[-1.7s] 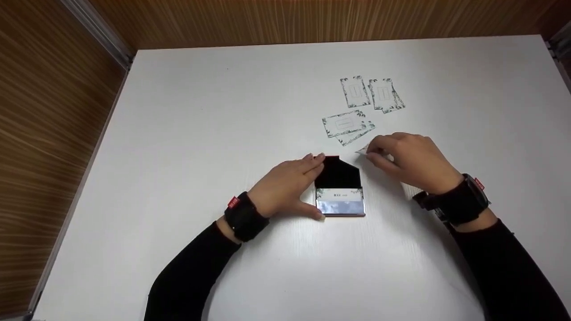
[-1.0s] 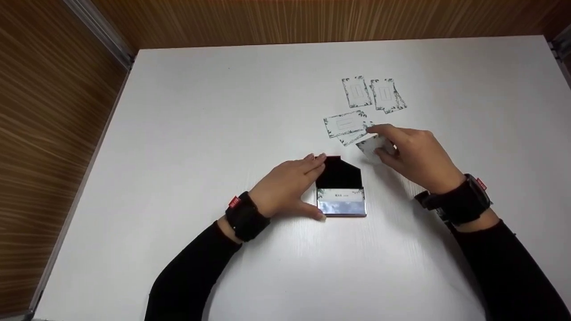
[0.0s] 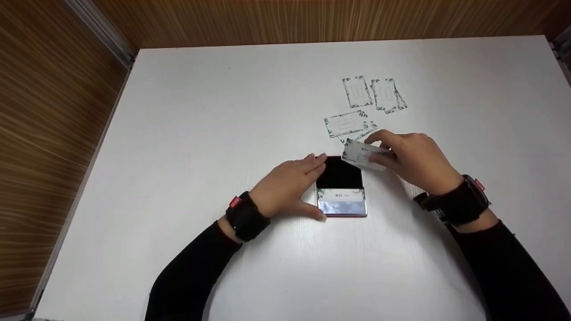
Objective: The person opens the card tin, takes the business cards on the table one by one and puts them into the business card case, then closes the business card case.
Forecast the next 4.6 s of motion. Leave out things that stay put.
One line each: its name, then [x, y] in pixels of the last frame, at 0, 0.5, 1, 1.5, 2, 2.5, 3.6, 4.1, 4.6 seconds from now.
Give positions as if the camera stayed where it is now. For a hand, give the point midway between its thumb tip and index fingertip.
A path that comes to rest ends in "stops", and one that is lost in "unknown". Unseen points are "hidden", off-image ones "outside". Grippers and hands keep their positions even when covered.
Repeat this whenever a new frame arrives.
white business card with leafy border: hidden [355, 164] [343, 179] [341, 181] [341, 186] [341, 191] [341, 196] stops

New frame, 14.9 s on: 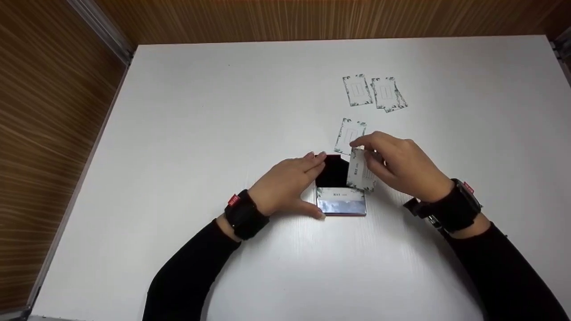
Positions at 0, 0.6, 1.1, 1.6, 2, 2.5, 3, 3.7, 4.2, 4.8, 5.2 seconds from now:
white business card with leafy border: [361, 170] [350, 171] [348, 171] [346, 174] [342, 177] [339, 182] [338, 185] [338, 186] [338, 187] [339, 189] [340, 192]
right hand: [367, 149] [366, 153] [367, 155] [366, 158] [365, 159] [361, 164] [359, 170] [360, 174] [361, 176] [362, 180] [360, 185]

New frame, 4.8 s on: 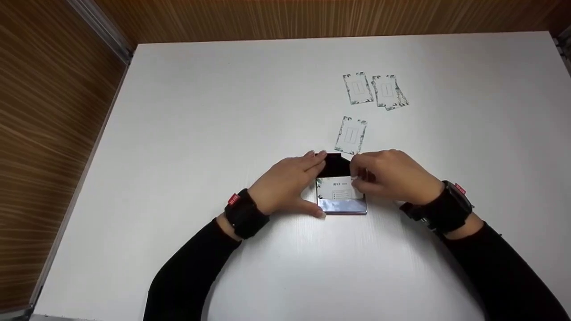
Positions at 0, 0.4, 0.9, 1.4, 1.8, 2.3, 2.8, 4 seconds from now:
right hand: [363, 179] [361, 184] [361, 188] [361, 189] [362, 190] [361, 191] [358, 189] [362, 163]

